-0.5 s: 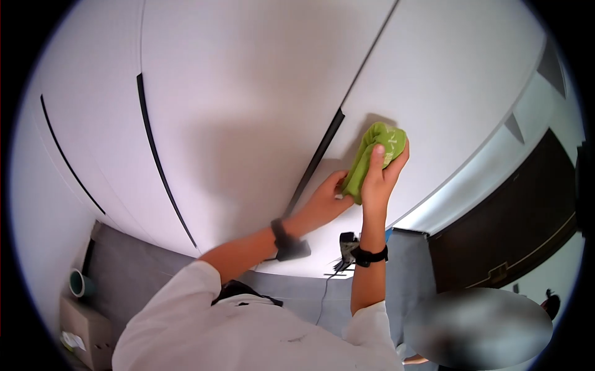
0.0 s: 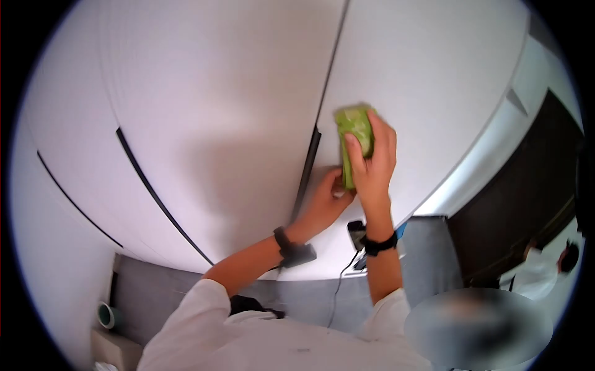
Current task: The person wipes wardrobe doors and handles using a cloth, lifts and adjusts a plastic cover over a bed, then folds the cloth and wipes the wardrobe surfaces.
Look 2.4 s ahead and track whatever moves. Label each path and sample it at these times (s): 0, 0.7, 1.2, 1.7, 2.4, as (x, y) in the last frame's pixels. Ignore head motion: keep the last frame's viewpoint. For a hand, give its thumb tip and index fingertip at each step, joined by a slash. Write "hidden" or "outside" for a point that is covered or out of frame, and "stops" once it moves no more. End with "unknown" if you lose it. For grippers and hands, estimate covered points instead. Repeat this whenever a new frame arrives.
green cloth: (354, 141) (165, 93) (79, 143) (57, 158) (31, 154)
left hand: (355, 191)/(350, 170) (195, 139)/(220, 123) (80, 161)/(92, 148) (59, 165)/(61, 164) (30, 152)/(29, 148)
right hand: (349, 135)/(366, 112) (146, 88)/(140, 70) (73, 133)/(71, 118) (52, 151)/(51, 142) (31, 163)/(34, 148)

